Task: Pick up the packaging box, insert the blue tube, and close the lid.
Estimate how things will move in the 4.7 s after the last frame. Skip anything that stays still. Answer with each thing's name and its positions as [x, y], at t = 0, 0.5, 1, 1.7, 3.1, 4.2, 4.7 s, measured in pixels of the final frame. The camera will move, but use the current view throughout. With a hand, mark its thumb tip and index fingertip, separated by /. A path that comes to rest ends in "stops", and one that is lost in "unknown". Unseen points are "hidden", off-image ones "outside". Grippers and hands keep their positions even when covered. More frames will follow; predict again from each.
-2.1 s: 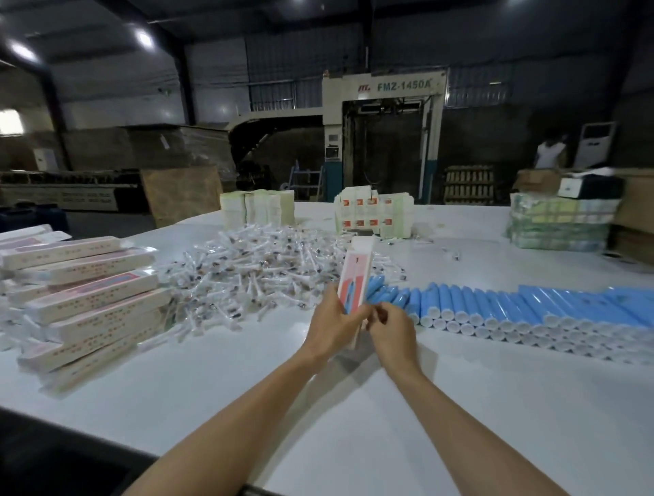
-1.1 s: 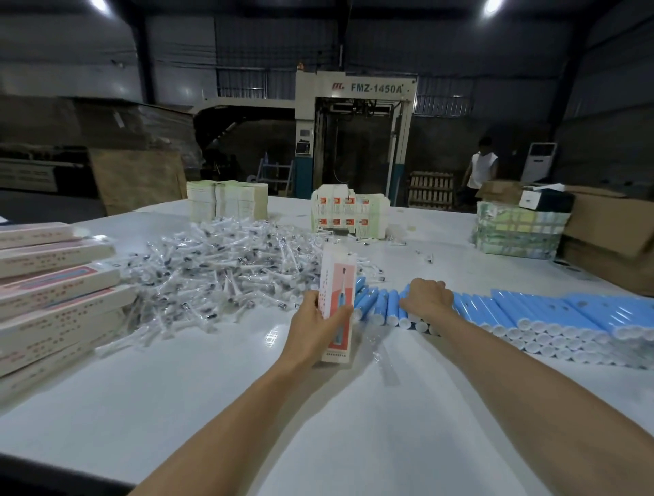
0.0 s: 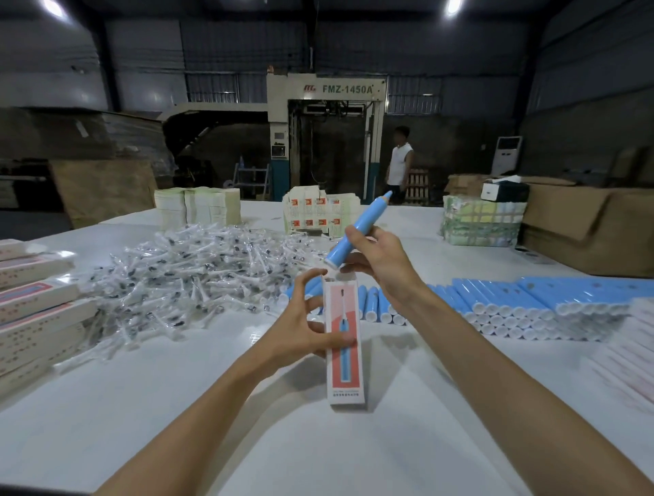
white and pink toothbrush box: [343, 341] [347, 338] [341, 334] [220, 295] [377, 329] [361, 323] [366, 339]
blue tube: [358, 231] [353, 245] [340, 264] hidden hidden hidden hidden
wrapped white brush head: hidden hidden hidden [267, 306] [374, 252] hidden hidden
left hand: [354, 336]/[327, 273] [357, 331]/[329, 275] [350, 328]/[322, 275] [224, 284]/[192, 249] [382, 311]/[355, 269] [365, 302]/[347, 260] [372, 314]/[357, 278]
right hand: [346, 227]/[344, 236] [343, 265]/[348, 265] [338, 266]/[348, 273] [274, 306]/[275, 311] [372, 256]/[374, 237] [368, 284]/[366, 266] [374, 288]/[371, 285]

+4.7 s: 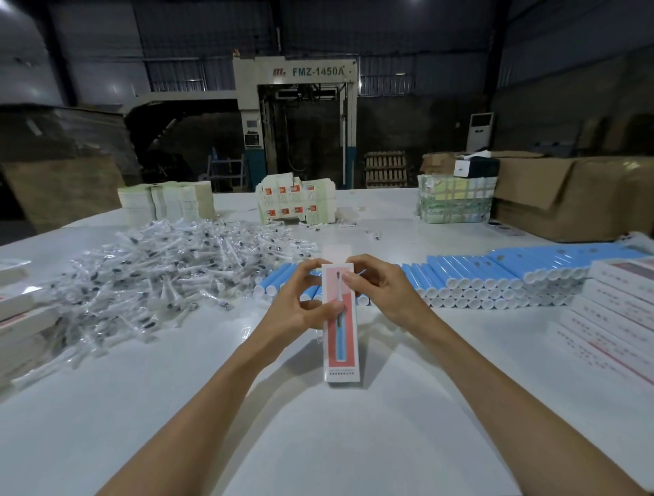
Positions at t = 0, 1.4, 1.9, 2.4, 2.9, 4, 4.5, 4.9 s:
white and pink toothbrush box: [340, 323] [343, 334] [341, 332] [346, 333] [323, 295] outside outside hidden
left hand: [343, 297]/[328, 263] [353, 308]/[333, 264] [349, 303]/[336, 260] [352, 303]/[335, 272] [323, 283]/[294, 271] [341, 316]/[357, 303] [340, 314]/[350, 305] [307, 297]/[307, 294]
right hand: [345, 272]/[342, 269] [356, 264]/[347, 267] [354, 270]/[345, 272] [352, 277]/[344, 274] [322, 316]/[329, 281] outside [432, 252]/[423, 249] [310, 312]/[300, 312]

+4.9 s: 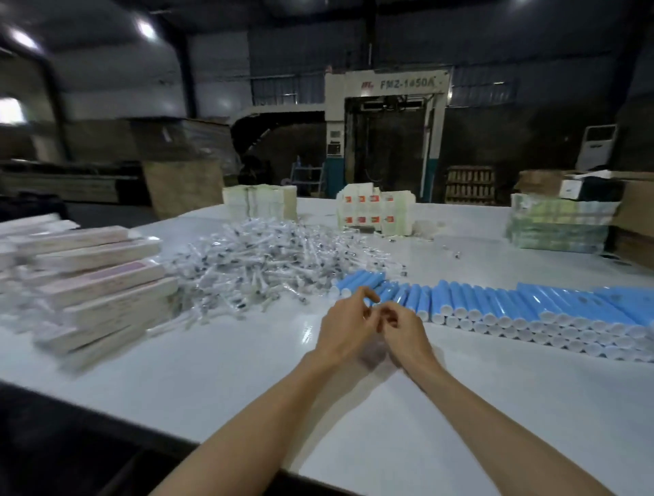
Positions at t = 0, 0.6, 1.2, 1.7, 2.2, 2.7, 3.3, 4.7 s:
white and pink toothbrush box: hidden [105, 254] [110, 249] [279, 257] [357, 309] [339, 292] [343, 303] [375, 334]
blue tube: hidden hidden hidden hidden hidden hidden [440, 303] [393, 245]
left hand: [377, 305]/[377, 301] [118, 246]/[107, 234] [119, 257]/[96, 241] [283, 248]/[284, 254] [360, 284]/[371, 287] [342, 278]/[346, 275] [345, 286]/[346, 277] [386, 311]/[367, 268]
right hand: [377, 320]/[368, 318] [307, 319]/[305, 324] [312, 322]/[306, 322] [331, 313]/[321, 310] [367, 277]/[358, 285] [445, 285]/[448, 286] [429, 290]/[434, 294] [382, 252]/[391, 264]

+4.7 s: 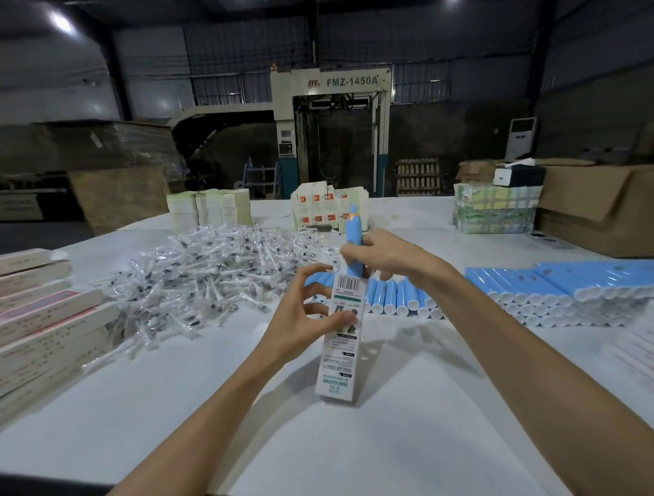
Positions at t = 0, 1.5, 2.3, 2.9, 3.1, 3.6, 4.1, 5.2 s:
white and pink toothbrush box: [342, 335] [218, 313] [256, 303] [376, 313] [383, 329] [387, 333] [382, 330] [369, 336]
wrapped white brush head: hidden [276, 293] [291, 268] [413, 263] [434, 238] [393, 250] hidden hidden
left hand: [351, 311]/[329, 269] [203, 284]/[174, 264] [248, 279]/[214, 263] [376, 282]/[350, 258] [388, 298]/[362, 270] [394, 304]/[362, 265] [389, 301]/[357, 262] [363, 290]/[360, 275]
right hand: [343, 252]/[353, 263] [279, 297]/[276, 289] [293, 271]/[294, 273] [405, 263]/[425, 248] [429, 235]/[447, 219] [383, 252]/[389, 233] [374, 266]/[372, 271] [374, 284]/[367, 283]

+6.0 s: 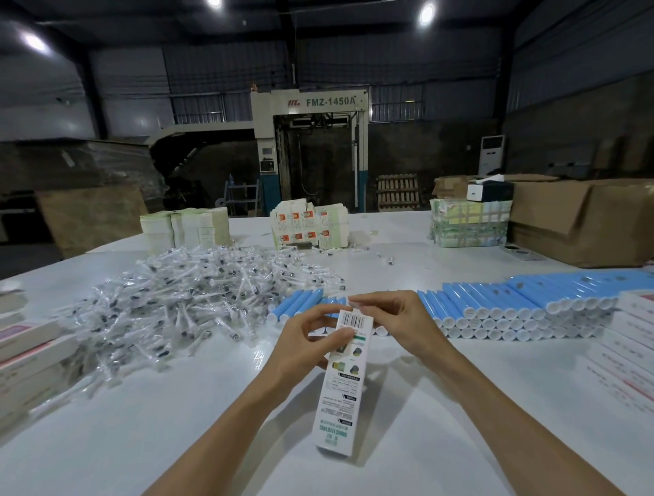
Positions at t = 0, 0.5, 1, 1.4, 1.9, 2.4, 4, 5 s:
white and pink toothbrush box: [343, 381] [342, 373] [343, 375] [346, 377] [339, 367] [342, 343] outside hidden
left hand: [349, 323]/[346, 304] [351, 319]/[339, 298] [352, 327]/[336, 294] [352, 328]/[342, 295] [341, 316]/[327, 297] [322, 306]/[313, 290] [341, 346]/[350, 338] [239, 347]/[250, 344]
right hand: [360, 306]/[348, 298] [358, 294]/[348, 295] [354, 301]/[346, 299] [356, 304]/[344, 305] [348, 306]/[342, 298] [341, 305]/[324, 311] outside [265, 345]/[266, 358]

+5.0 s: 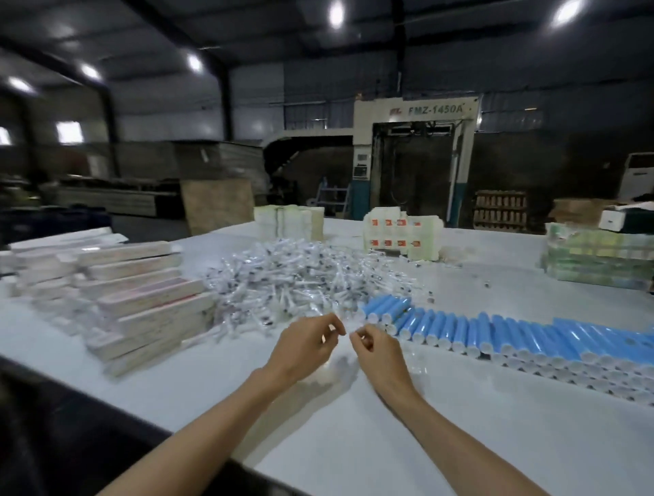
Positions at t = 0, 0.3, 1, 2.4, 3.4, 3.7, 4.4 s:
white and pink toothbrush box: [151, 297] [151, 297] [214, 256] [347, 320] [371, 335] [378, 341] [385, 347]
blue tube: hidden hidden [401, 310] [389, 304] [422, 267] [406, 240] [397, 268]
left hand: [334, 331]/[343, 331] [236, 297]/[237, 282] [247, 239]/[234, 242] [358, 296]/[353, 291] [378, 310]/[356, 285] [389, 316]/[368, 287] [398, 322]/[373, 284]
right hand: [355, 336]/[355, 348] [346, 341]/[351, 358] [352, 341]/[354, 356] [384, 299]/[390, 304] [419, 269]/[416, 275] [400, 243]/[399, 244] [383, 263]/[389, 288]

